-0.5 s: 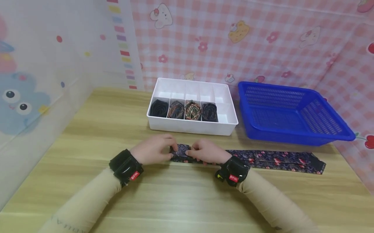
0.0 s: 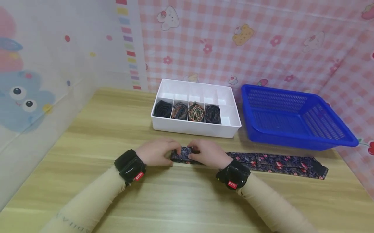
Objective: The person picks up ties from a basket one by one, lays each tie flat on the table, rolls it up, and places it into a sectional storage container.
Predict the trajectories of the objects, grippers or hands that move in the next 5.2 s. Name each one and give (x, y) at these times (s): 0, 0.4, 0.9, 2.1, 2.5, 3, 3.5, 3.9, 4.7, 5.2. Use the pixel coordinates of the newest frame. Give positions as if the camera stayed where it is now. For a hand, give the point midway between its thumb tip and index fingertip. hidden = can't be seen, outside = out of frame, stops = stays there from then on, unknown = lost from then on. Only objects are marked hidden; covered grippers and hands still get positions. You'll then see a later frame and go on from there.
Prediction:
dark floral tie: (249, 161) (249, 160) (245, 159) (255, 157) (255, 157) (250, 155) (209, 153) (210, 154) (208, 152) (227, 156)
left hand: (175, 157) (174, 158) (176, 152) (189, 154) (189, 154) (194, 147) (206, 157) (200, 154) (200, 147) (218, 157)
right hand: (187, 150) (187, 153) (185, 153) (203, 151) (202, 151) (198, 145) (214, 152) (214, 151) (209, 146) (226, 150)

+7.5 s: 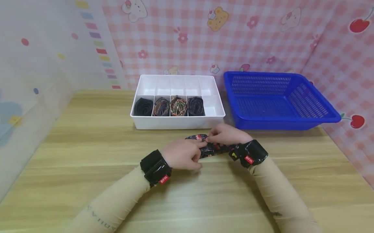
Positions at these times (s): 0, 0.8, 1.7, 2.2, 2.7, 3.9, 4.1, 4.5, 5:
dark floral tie: (209, 148) (191, 150) (209, 151) (206, 153) (202, 156) (203, 159) (200, 161) (190, 159) (191, 144)
left hand: (195, 162) (176, 152) (202, 150) (205, 141) (203, 142) (203, 145) (202, 148) (196, 151) (201, 134)
right hand: (207, 140) (196, 144) (210, 141) (211, 143) (201, 143) (200, 145) (204, 138) (203, 133) (213, 119)

